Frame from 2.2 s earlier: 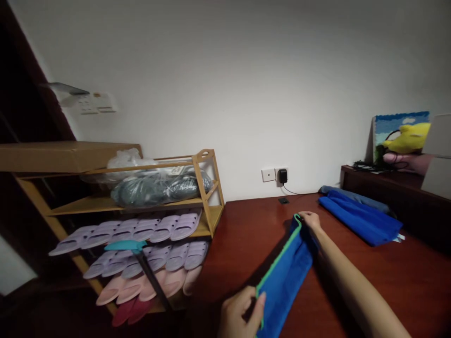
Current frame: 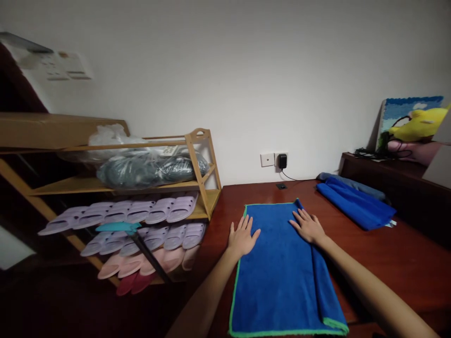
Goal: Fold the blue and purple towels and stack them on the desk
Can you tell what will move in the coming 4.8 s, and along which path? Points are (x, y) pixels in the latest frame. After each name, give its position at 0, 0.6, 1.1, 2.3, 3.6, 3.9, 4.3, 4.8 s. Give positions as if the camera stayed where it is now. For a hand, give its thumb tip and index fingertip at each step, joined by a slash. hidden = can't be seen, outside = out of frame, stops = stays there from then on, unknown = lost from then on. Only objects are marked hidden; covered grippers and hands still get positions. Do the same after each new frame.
blue towel with green trim: (278, 266) (273, 263) (281, 264) (284, 266) (283, 267) (283, 263) (295, 264) (290, 276)
right hand: (290, 222)/(292, 212) (280, 271)/(275, 244) (367, 335)/(337, 275) (240, 325)/outside (312, 265)/(312, 272) (332, 267)/(332, 269) (396, 286)/(400, 290) (410, 270)/(409, 263)

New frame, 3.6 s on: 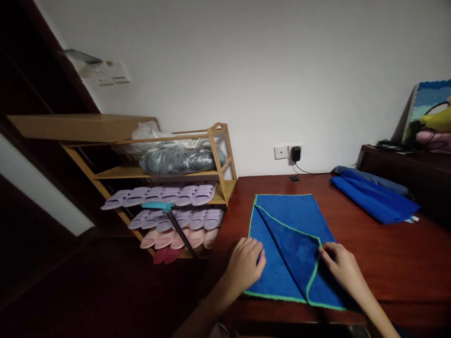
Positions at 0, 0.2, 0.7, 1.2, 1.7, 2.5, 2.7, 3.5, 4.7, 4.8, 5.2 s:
blue towel with green trim: (292, 246) (293, 245) (305, 248) (299, 257) (297, 258) (298, 251) (296, 250) (291, 250) (291, 244) stops
left hand: (261, 250)/(262, 259) (269, 220)/(269, 212) (274, 218)/(268, 207) (256, 227)/(254, 215) (261, 213)/(257, 204) unknown
right hand: (320, 248)/(320, 254) (340, 252)/(341, 254) (407, 275)/(411, 280) (424, 262)/(424, 257) (291, 209)/(295, 207) (337, 206)/(337, 205) unknown

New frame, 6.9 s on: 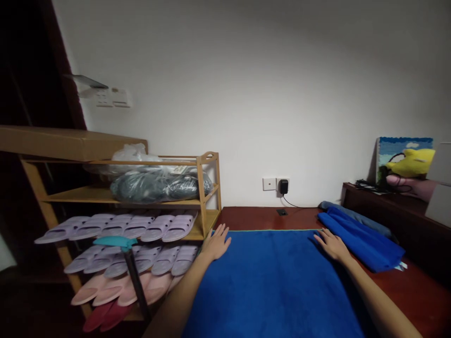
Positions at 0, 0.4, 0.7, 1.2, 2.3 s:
blue towel with green trim: (276, 285) (275, 274) (274, 279) (282, 295) (282, 295)
left hand: (232, 239)/(229, 229) (236, 234)/(231, 225) (239, 251)/(234, 236) (213, 293)/(217, 265) outside/(226, 295)
right hand: (314, 239)/(316, 231) (310, 238)/(313, 229) (311, 247)/(310, 235) (352, 297)/(343, 269) outside/(353, 297)

